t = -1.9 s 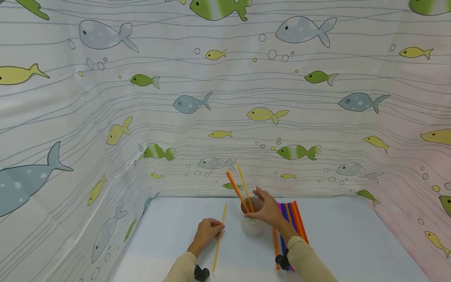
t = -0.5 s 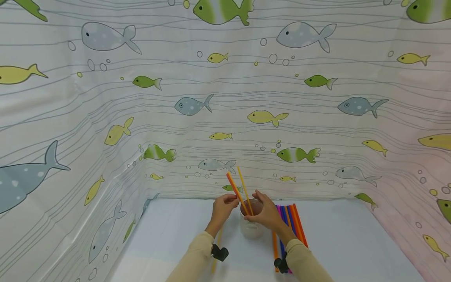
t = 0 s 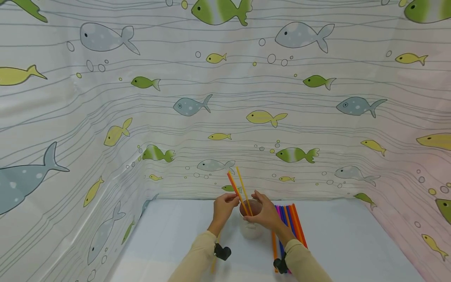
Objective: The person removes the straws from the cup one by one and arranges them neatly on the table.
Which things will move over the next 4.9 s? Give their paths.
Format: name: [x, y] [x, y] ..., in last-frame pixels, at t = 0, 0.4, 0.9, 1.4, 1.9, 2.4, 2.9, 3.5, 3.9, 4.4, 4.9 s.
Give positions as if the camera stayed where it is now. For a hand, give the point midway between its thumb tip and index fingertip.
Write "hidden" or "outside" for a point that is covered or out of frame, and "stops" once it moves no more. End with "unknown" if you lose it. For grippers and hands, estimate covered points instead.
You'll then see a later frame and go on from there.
red straw: [239, 195] [239, 194] [238, 194] [232, 186] [219, 171] [205, 171] [205, 201] [211, 224] [212, 230] [214, 233] [214, 236]
left hand: [235, 197] [235, 197] [233, 196] [227, 184] [211, 170] [197, 169] [200, 190] [207, 211] [210, 219] [211, 222] [212, 225]

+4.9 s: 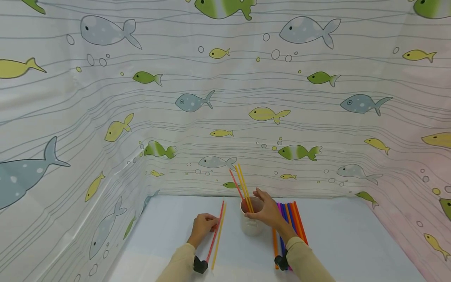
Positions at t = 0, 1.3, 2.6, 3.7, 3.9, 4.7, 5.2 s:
red straw: [240, 191] [240, 191] [240, 191] [240, 191] [238, 189] [223, 170] [210, 181]
left hand: [213, 221] [218, 224] [236, 196] [236, 192] [234, 189] [215, 167] [202, 174]

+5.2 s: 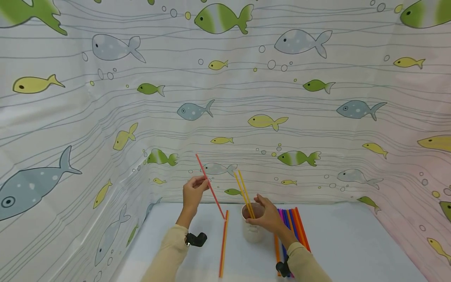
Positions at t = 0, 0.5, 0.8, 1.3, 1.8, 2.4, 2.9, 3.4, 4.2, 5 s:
red straw: [211, 186] [210, 204] [211, 212] [210, 225] [215, 234] [217, 239] stops
left hand: [203, 179] [205, 195] [206, 203] [207, 215] [213, 223] [216, 229] [215, 228] [215, 224] [233, 206] [239, 200]

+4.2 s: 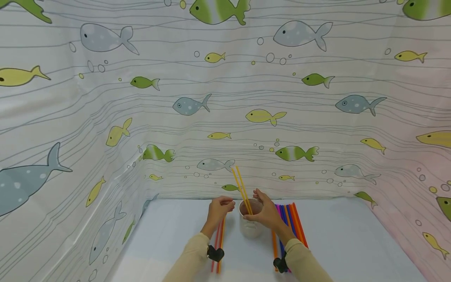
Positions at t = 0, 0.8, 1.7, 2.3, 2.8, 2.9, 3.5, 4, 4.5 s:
yellow straw: [241, 191] [241, 191] [238, 189] [231, 184] [223, 182] [220, 182] [213, 210] [207, 225] [207, 234]
left hand: [230, 202] [237, 196] [234, 189] [226, 181] [217, 173] [215, 175] [209, 198] [206, 214] [207, 222]

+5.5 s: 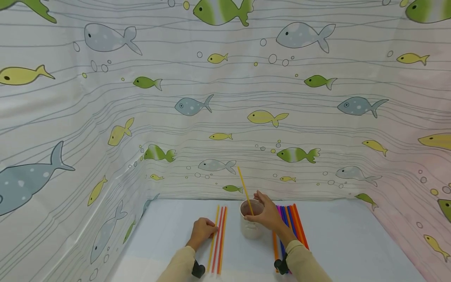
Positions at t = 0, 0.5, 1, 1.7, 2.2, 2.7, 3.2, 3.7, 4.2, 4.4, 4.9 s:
yellow straw: [214, 239] [219, 253] stops
yellow straw: [246, 191] [246, 191] [246, 191] [246, 191] [246, 192] [247, 191] [243, 189] [231, 177] [216, 185] [215, 200] [209, 217]
left hand: [212, 229] [210, 227] [216, 214] [238, 198] [243, 197] [245, 195] [239, 187] [225, 171] [211, 180] [211, 192] [205, 207]

